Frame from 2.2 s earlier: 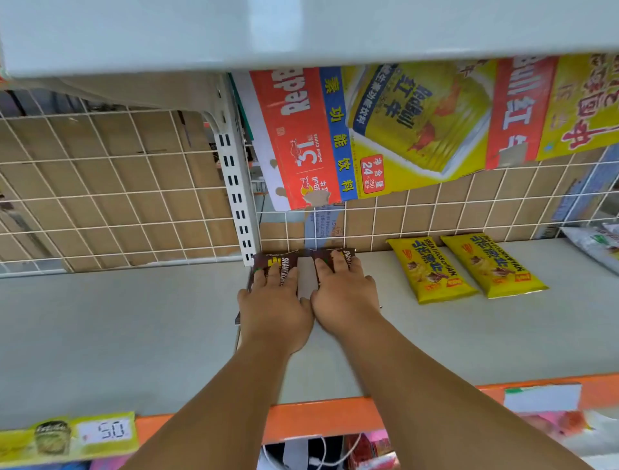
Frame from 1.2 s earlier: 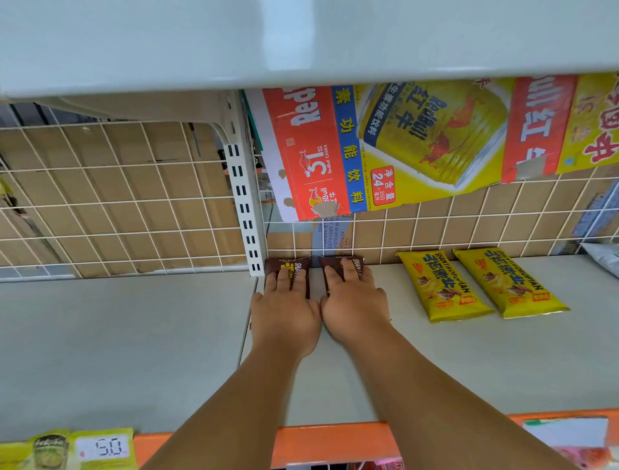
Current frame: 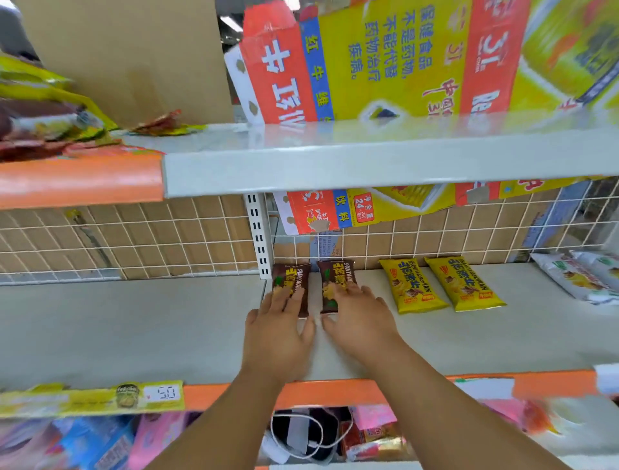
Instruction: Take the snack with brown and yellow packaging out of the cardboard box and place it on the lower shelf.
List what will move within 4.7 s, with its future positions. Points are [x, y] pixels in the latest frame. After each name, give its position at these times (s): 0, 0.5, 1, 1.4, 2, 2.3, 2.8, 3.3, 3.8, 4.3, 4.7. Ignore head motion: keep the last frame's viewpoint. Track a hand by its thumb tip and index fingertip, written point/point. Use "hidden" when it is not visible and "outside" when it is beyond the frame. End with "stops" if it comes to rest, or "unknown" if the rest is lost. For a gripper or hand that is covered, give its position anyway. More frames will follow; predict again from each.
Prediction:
yellow snack bag: hidden outside outside outside outside outside [7, 140] [75, 88] [218, 133] [181, 109] [177, 107]
brown snack bag: hidden [17, 121] [17, 121] [17, 121] [17, 121] [12, 131] [50, 120] [147, 66] [267, 128] [250, 120] [247, 125]
left hand: [310, 316]/[301, 287] [247, 279]/[261, 276] outside outside outside outside outside [7, 33]/outside [205, 129]/[205, 80] [174, 98]/[136, 7] [172, 91]/outside
right hand: [323, 315]/[334, 283] [301, 259]/[320, 273] outside/[281, 10] outside/[133, 31] [46, 71]/[62, 88] outside [25, 109]/[35, 74] [141, 57]/[128, 14] [221, 99]/[248, 105] [276, 102]/[254, 114] [252, 89]/[237, 91]

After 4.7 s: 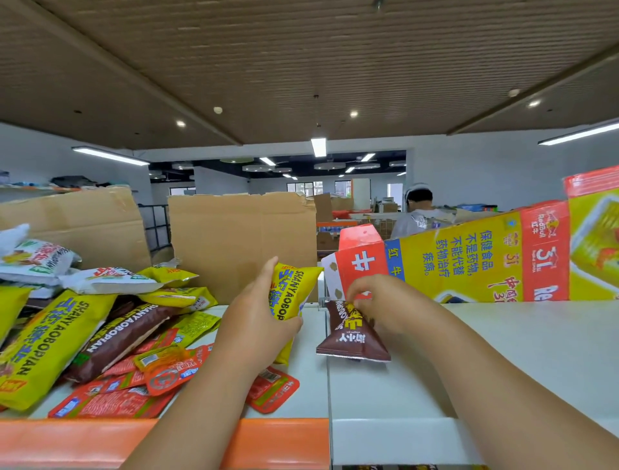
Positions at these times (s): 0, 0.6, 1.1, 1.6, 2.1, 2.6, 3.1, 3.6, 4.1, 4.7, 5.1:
yellow snack bag: [287, 308] [283, 319] [281, 323] [296, 330] [295, 332] [305, 392] outside outside outside outside outside
brown snack bag: [352, 332] [352, 333] [366, 348] [354, 357] [358, 348] [445, 397] outside outside outside outside outside
left hand: [301, 315]/[274, 251] [294, 313]/[277, 275] [289, 315]/[276, 282] [305, 344]/[300, 299] [297, 340]/[298, 299] [317, 388]/[325, 308] outside outside outside outside outside
right hand: [357, 303]/[347, 307] [338, 327]/[340, 296] [332, 325]/[337, 318] [328, 359]/[323, 313] [336, 352]/[322, 312] [432, 382]/[385, 324] outside outside outside/[357, 435] outside/[352, 434] outside

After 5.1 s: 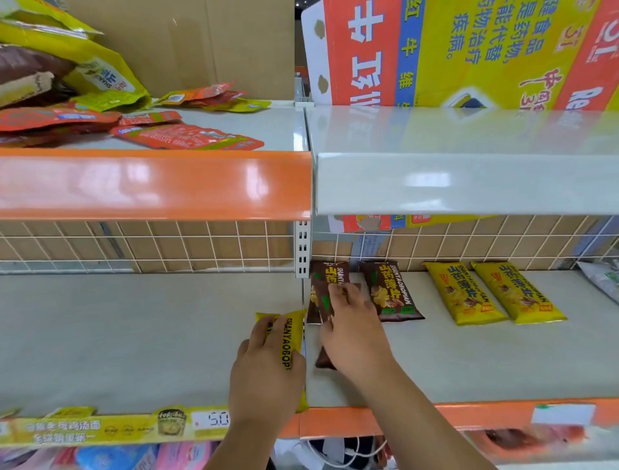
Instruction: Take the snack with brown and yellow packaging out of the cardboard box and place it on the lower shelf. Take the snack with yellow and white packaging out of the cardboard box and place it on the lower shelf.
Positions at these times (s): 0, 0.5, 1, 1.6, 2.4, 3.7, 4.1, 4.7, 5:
yellow snack bag: [285, 357] [282, 355] [280, 352] [496, 353] [524, 350] [574, 391] [574, 391] hidden hidden
brown snack bag: [336, 325] [330, 356] [332, 354] [351, 356] [351, 356] [351, 356] [351, 356] [351, 356] hidden
left hand: [295, 353]/[284, 316] [294, 350]/[283, 313] [290, 352]/[281, 315] [497, 347]/[473, 300] [530, 342]/[501, 308] outside/[552, 342] unknown
right hand: [324, 319]/[332, 283] [310, 354]/[328, 313] [308, 367]/[327, 316] [546, 354]/[547, 314] [593, 379]/[577, 372] outside unknown

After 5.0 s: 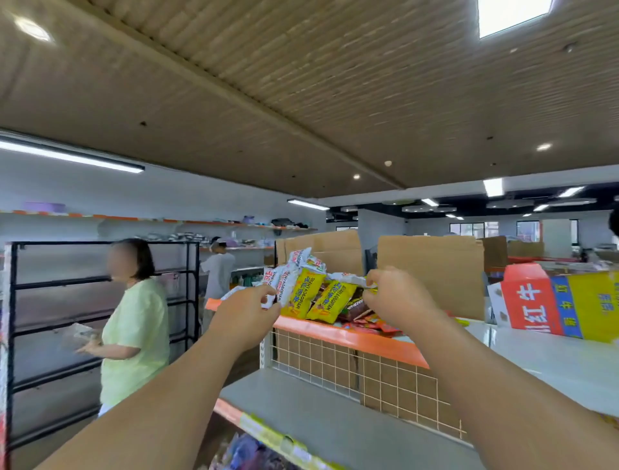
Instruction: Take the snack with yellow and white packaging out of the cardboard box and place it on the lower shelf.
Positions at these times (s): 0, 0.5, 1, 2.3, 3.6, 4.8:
yellow snack bag: [304, 292] [313, 284] [310, 287] [474, 318] [531, 349] outside
white snack bag: [348, 279] [353, 277] [344, 277] [551, 285] [595, 372] outside
left hand: [278, 301]/[278, 290] [318, 291]/[314, 277] [314, 298]/[307, 278] [479, 293]/[479, 298] [546, 352]/[539, 327] outside
right hand: [369, 287]/[368, 283] [372, 273]/[371, 270] [358, 279]/[354, 278] [593, 253]/[584, 254] [578, 365]/[570, 337] outside

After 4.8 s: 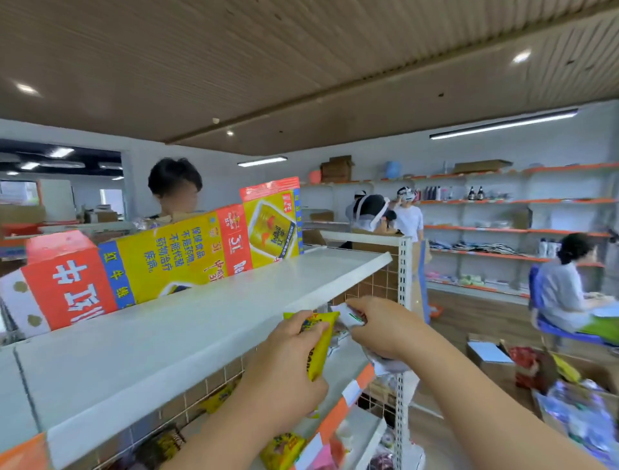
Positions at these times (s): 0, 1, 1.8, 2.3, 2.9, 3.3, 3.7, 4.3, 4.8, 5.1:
yellow snack bag: [315, 347] [327, 395] [296, 404] stops
white snack bag: [368, 337] [363, 389] [334, 384] [340, 372] [341, 349] [337, 355] [315, 349] [297, 360] stops
left hand: [321, 376]/[330, 314] [340, 399]/[321, 372] [312, 397]/[293, 383] [316, 397]/[291, 386] [315, 387]/[288, 379] stops
right hand: [350, 326]/[347, 315] [360, 378]/[349, 364] [333, 377]/[323, 372] [343, 367]/[333, 364] [342, 344]/[333, 337] [342, 361]/[330, 343] [322, 351]/[310, 337] [302, 376]/[292, 359] [310, 380]/[298, 363] [312, 382]/[298, 365]

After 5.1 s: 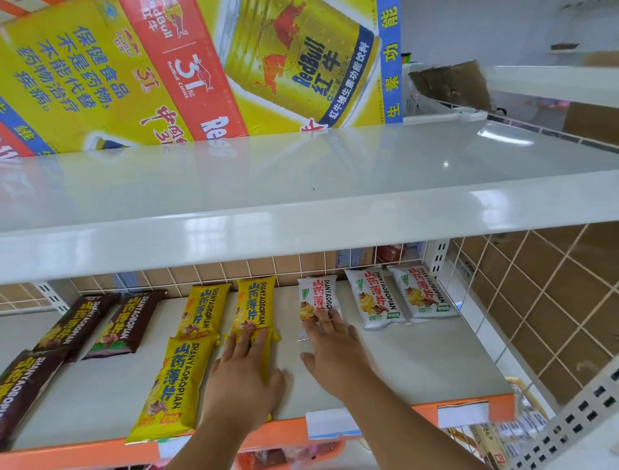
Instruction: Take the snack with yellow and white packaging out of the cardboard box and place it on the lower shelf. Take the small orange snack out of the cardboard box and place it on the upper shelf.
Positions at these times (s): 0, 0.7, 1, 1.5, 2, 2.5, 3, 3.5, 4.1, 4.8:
left hand: [279, 368]/[263, 325] [252, 380]/[236, 332] [91, 443]/[86, 371] unknown
right hand: [302, 350]/[305, 313] [284, 367]/[292, 320] [157, 418]/[173, 350] outside unknown

